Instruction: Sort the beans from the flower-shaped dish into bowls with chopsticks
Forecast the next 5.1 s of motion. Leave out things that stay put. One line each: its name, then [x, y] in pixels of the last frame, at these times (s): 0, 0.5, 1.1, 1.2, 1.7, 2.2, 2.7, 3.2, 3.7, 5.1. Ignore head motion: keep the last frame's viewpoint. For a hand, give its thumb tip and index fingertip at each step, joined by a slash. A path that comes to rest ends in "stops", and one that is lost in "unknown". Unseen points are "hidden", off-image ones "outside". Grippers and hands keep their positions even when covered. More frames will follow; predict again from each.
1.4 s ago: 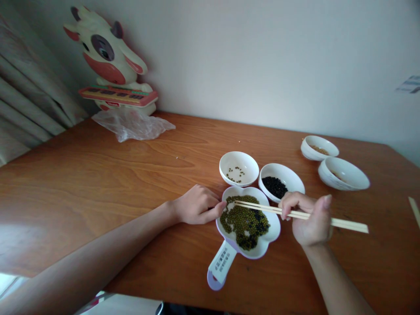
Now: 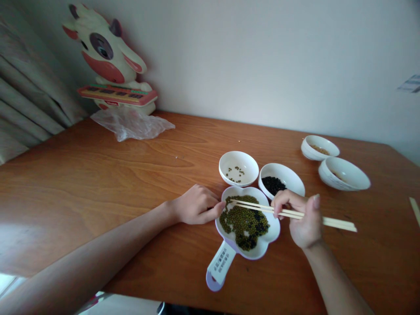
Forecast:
pair of light wooden chopsticks: [292, 214] [291, 215] [293, 215] [296, 215] [317, 210] [296, 216] [292, 216] [300, 217] [321, 210] [303, 218]
right hand: [320, 197]/[279, 218] [313, 196]/[277, 219] [310, 196]/[278, 219] [320, 197]/[282, 219] [367, 205]/[308, 204] [333, 204]/[283, 220] [317, 204]/[278, 220] [335, 205]/[285, 220] [378, 206]/[312, 205] [330, 205]/[286, 221]

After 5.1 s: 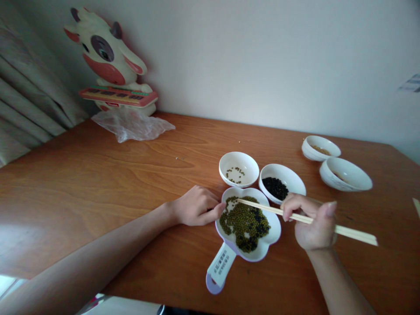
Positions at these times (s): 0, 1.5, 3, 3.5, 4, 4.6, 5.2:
pair of light wooden chopsticks: [304, 220] [287, 220] [295, 222] [296, 224] [287, 225] [298, 226] [298, 226]
right hand: [332, 206]/[287, 223] [298, 199]/[277, 229] [304, 198]/[284, 230] [307, 195]/[289, 233] [293, 203]/[275, 233] [305, 205]/[281, 233] [304, 207]/[282, 235]

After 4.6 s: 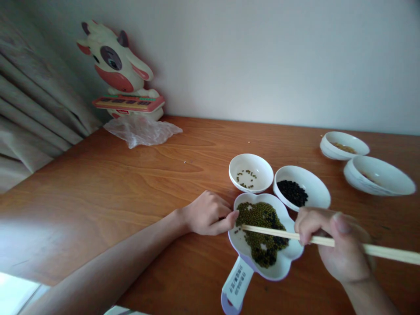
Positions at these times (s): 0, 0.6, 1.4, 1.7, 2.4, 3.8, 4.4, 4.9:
pair of light wooden chopsticks: [327, 242] [329, 242] [325, 254] [314, 248] [312, 242] [346, 237] [339, 243] [332, 240]
right hand: [336, 217]/[306, 248] [336, 221]/[308, 252] [322, 235]/[301, 261] [316, 229]/[296, 257] [317, 218]/[299, 250] [355, 209]/[327, 243] [373, 206]/[335, 255] [354, 203]/[326, 250]

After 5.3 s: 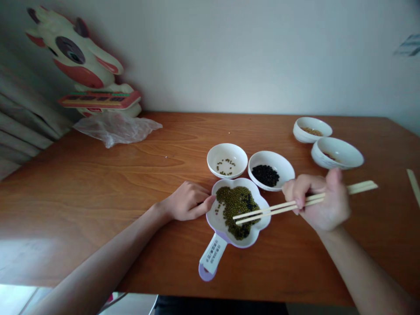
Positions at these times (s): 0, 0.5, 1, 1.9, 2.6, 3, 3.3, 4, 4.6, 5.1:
pair of light wooden chopsticks: [303, 202] [346, 179] [304, 202] [294, 203] [295, 203] [293, 207] [293, 211] [308, 204] [353, 182] [297, 209]
right hand: [339, 166]/[304, 208] outside/[354, 182] [330, 167]/[302, 212] [315, 171]/[281, 208] [317, 168]/[288, 212] [319, 174]/[289, 216] [317, 181]/[286, 222] [344, 172]/[305, 212] outside/[361, 185] [322, 174]/[294, 220]

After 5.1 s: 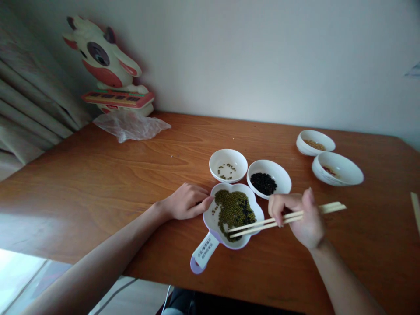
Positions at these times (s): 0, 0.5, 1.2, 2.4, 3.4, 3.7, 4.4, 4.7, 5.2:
right hand: [312, 189]/[283, 229] [300, 191]/[279, 227] [301, 192]/[277, 229] [293, 193]/[276, 231] [298, 191]/[275, 231] [299, 191]/[275, 232] [295, 192]/[277, 231] [280, 203]/[280, 231] [283, 199]/[272, 229]

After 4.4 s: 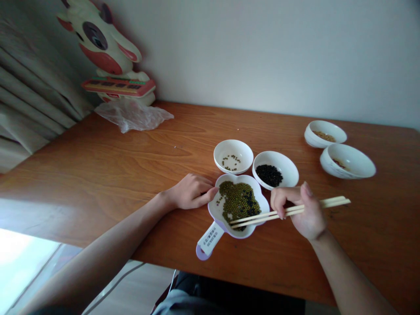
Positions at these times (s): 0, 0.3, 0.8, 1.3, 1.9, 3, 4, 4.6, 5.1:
pair of light wooden chopsticks: [289, 212] [292, 214] [289, 211] [294, 212] [292, 213] [298, 214] [331, 203] [299, 209] [295, 209]
right hand: [306, 183]/[284, 222] [288, 195]/[287, 222] [291, 191]/[278, 220] [324, 190]/[287, 222] [319, 188]/[284, 222] [323, 189]/[288, 225] [399, 179]/[333, 209] [331, 181]/[293, 219] [320, 181]/[288, 219]

